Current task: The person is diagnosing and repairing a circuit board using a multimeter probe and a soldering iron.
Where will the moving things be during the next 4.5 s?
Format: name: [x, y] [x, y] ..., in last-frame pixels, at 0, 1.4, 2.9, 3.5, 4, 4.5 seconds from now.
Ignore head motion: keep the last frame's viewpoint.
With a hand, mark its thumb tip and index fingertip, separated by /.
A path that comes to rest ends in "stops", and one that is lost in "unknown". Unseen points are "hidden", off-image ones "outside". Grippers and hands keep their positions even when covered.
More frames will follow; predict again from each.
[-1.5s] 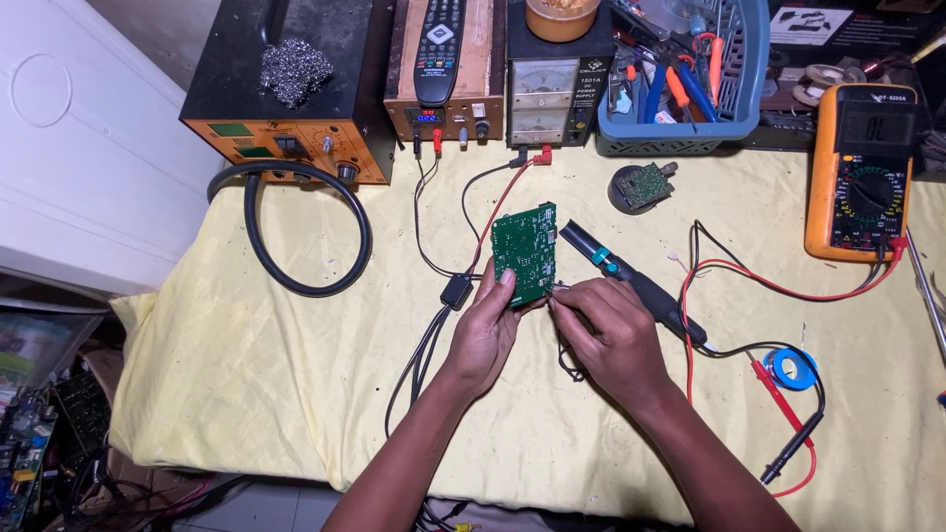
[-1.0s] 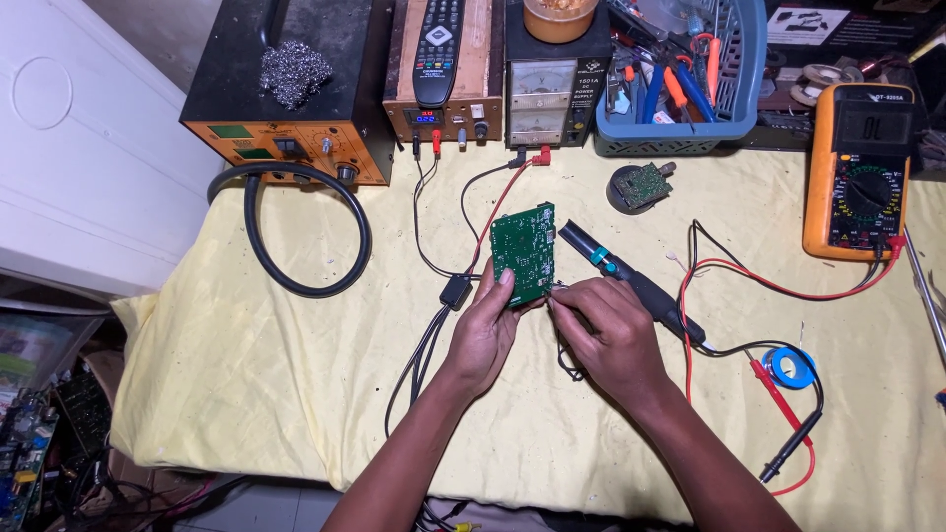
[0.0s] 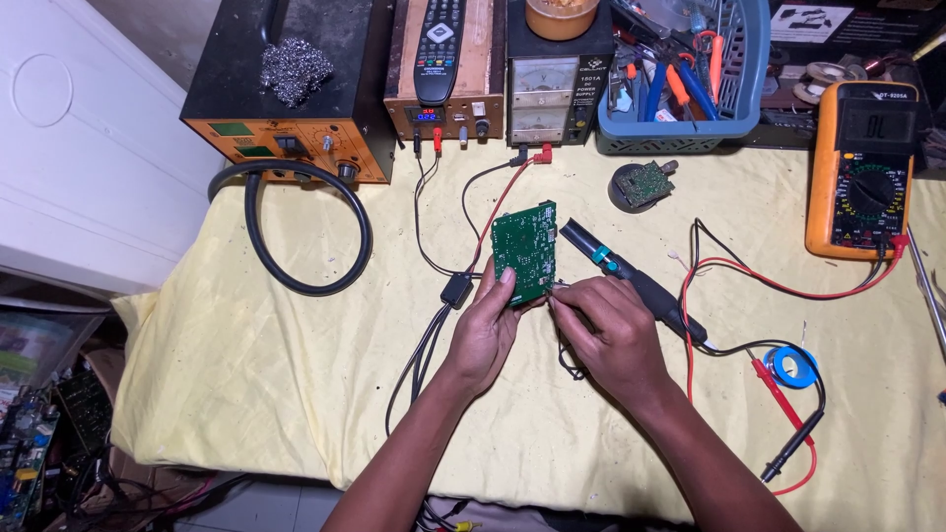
green circuit board: [523, 253] [530, 256] [538, 284] [503, 258] [505, 260] [494, 294]
power supply test lead probe: [562, 291] [561, 291] [583, 289] [555, 306] stops
left hand: [510, 270]/[519, 234] [518, 280]/[528, 244] [518, 309]/[524, 269] [490, 280]/[481, 254] [491, 277]/[483, 252] [486, 282]/[486, 282]
right hand: [554, 298]/[552, 298] [555, 296]/[551, 296] [591, 290]/[584, 277] [550, 314]/[542, 317] [553, 316]/[545, 320] [554, 315]/[553, 309]

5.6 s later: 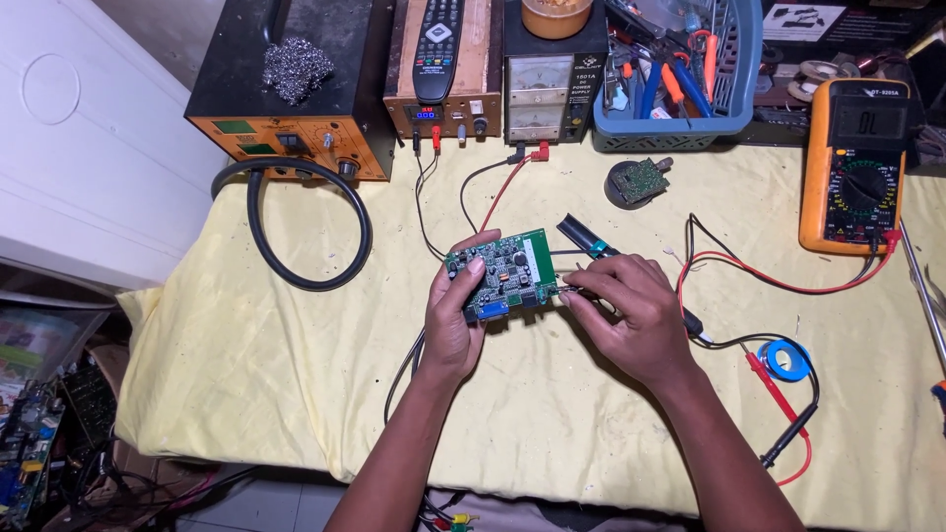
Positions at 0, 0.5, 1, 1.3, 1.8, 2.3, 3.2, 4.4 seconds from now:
green circuit board: [503, 275] [499, 277] [501, 275] [501, 275] [500, 275] [504, 277] [525, 291] [524, 278]
left hand: [478, 264]/[490, 230] [475, 267]/[487, 230] [489, 273]/[491, 234] [493, 273]/[490, 235] [492, 269]/[491, 240] [488, 272]/[496, 241] [495, 290]/[517, 252] [501, 279]/[497, 256]
right hand: [566, 290]/[564, 281] [570, 292]/[562, 286] [574, 288]/[562, 292] [574, 286]/[561, 292] [571, 289]/[561, 284] [589, 278]/[569, 272] [576, 280]/[567, 289] [581, 282]/[577, 273]

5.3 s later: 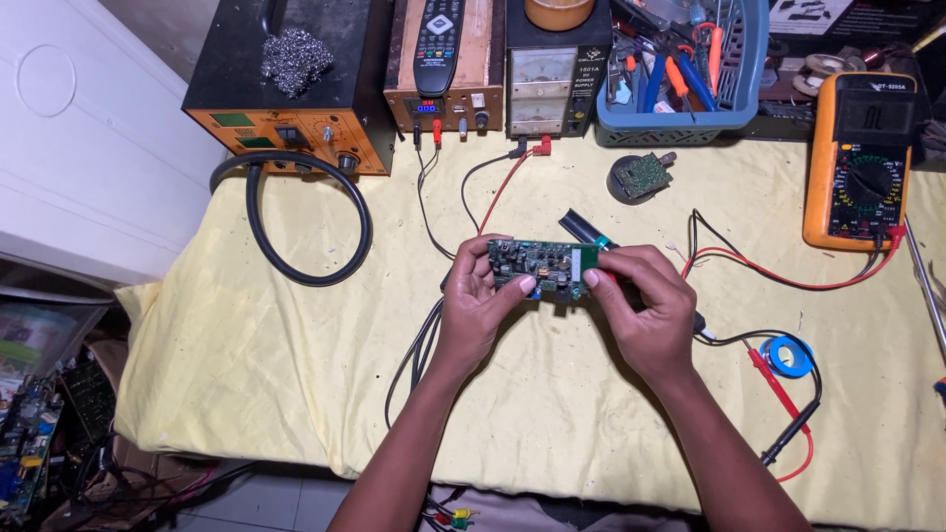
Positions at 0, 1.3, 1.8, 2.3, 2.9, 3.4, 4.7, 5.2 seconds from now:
green circuit board: [542, 267] [546, 300] [545, 299] [526, 265] [523, 257] [516, 254] [492, 252] [463, 251]
power supply test lead probe: [597, 284] [611, 276] [611, 272] [600, 271] [594, 271] [598, 262] [680, 281] [696, 242]
left hand: [529, 282]/[504, 235] [537, 309]/[518, 312] [537, 308]/[516, 311] [514, 277]/[490, 260] [517, 271]/[482, 252] [515, 271]/[482, 258] [489, 263]/[467, 257] [457, 260]/[432, 266]
right hand: [590, 268]/[592, 255] [621, 273]/[605, 271] [620, 265]/[600, 259] [590, 276]/[586, 256] [596, 273]/[585, 272] [593, 268]/[588, 254] [712, 269]/[684, 277] [721, 228]/[691, 233]

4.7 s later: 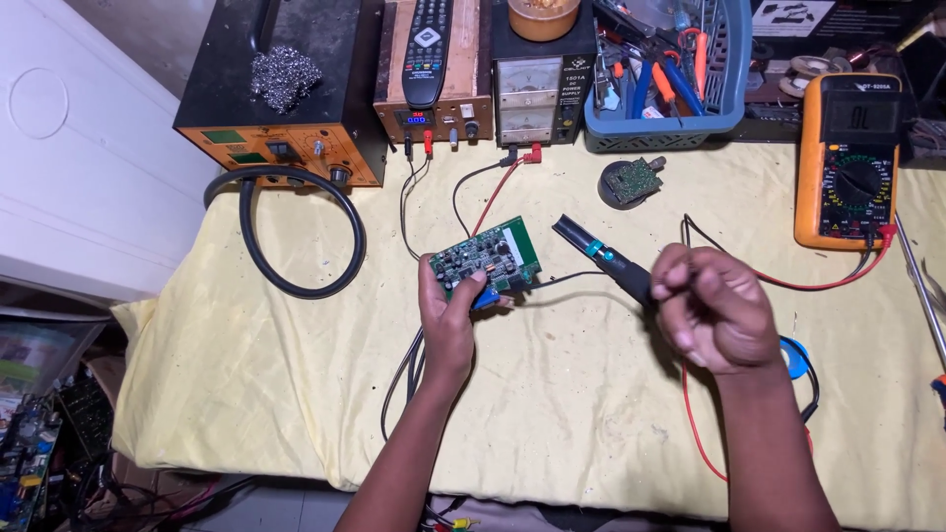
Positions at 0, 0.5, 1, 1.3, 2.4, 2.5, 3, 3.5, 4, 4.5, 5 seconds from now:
green circuit board: [485, 262] [456, 262] [568, 322] [576, 327] [580, 323] [580, 323] [576, 320] [514, 285] [519, 285] [515, 282] [512, 280]
power supply test lead probe: [673, 287] [687, 247] [630, 265] [633, 274] [629, 276] [629, 276] [629, 278] [595, 265] [589, 272] [584, 272] [582, 278]
left hand: [482, 273]/[461, 268] [450, 271]/[425, 277] [562, 352]/[534, 341] [568, 362]/[544, 343] [567, 353]/[553, 345] [567, 354]/[553, 346] [565, 348]/[546, 342] [515, 302]/[505, 286] [525, 303]/[516, 285] [519, 301]/[512, 283] [520, 296]/[510, 283]
right hand: [704, 274]/[676, 282] [712, 233]/[683, 239] [619, 276]/[611, 260] [618, 280]/[603, 265] [610, 275]/[602, 268] [612, 273]/[603, 268] [614, 275]/[606, 267] [605, 268]/[588, 251] [580, 276]/[574, 258] [586, 274]/[578, 269] [577, 281]/[567, 270]

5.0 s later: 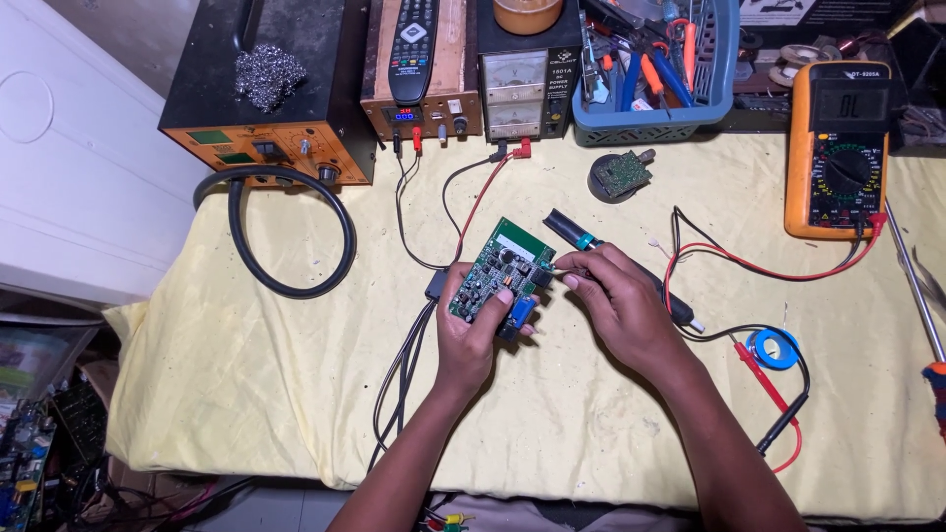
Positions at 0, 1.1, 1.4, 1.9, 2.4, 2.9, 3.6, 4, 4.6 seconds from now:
green circuit board: [503, 275] [523, 286] [523, 288] [513, 275] [513, 269] [513, 270] [543, 312] [540, 313] [551, 314]
power supply test lead probe: [573, 272] [586, 278] [587, 280] [623, 247] [607, 252] [610, 254] [623, 263] [615, 285] [613, 276]
left hand: [510, 290]/[500, 278] [531, 302]/[524, 291] [533, 305]/[528, 294] [517, 294]/[513, 283] [495, 298]/[494, 290] [511, 288]/[510, 278] [538, 311]/[541, 304] [534, 309]/[535, 305] [525, 307]/[549, 313]
right hand: [568, 275]/[558, 264] [571, 274]/[563, 268] [571, 280]/[563, 266] [614, 243]/[613, 222] [597, 256]/[600, 240] [598, 253]/[596, 238] [625, 261]/[611, 252] [619, 279]/[597, 285] [619, 272]/[603, 270]

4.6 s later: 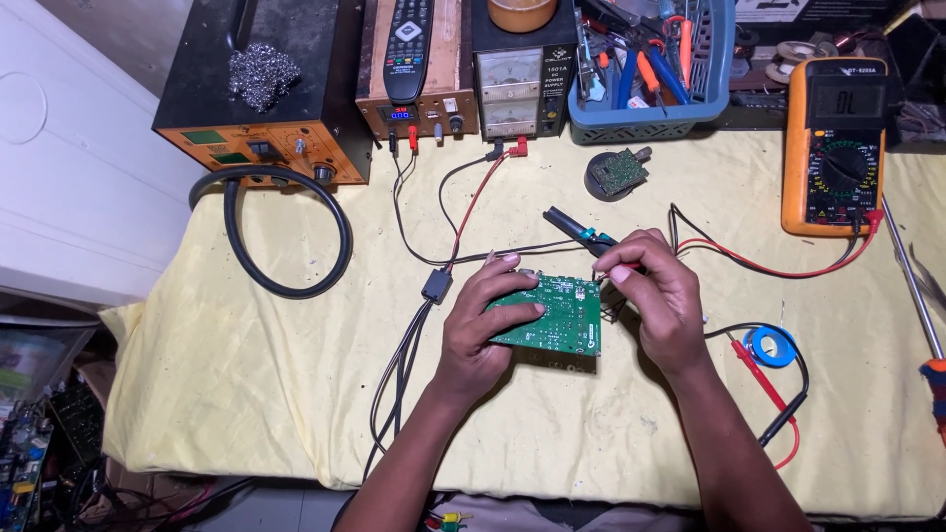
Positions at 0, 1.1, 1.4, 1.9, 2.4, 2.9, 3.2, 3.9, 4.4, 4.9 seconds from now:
green circuit board: [547, 313] [544, 313] [543, 312] [537, 305] [539, 292] [534, 282] [533, 282] [534, 277] stops
left hand: [520, 307]/[545, 313] [519, 304]/[541, 307] [523, 304]/[539, 304] [520, 301]/[517, 294] [522, 301]/[511, 287] [528, 296]/[511, 284] [528, 296]/[511, 283] [536, 292]/[518, 274] [527, 288]/[491, 257] [511, 305]/[494, 257]
right hand: [614, 272]/[598, 269] [598, 276]/[585, 280] [596, 275]/[583, 281] [597, 283]/[581, 285] [600, 279]/[583, 279] [596, 272]/[577, 271] [597, 275]/[578, 273] [600, 272]/[584, 271] [597, 263]/[579, 262] [609, 261]/[592, 261]

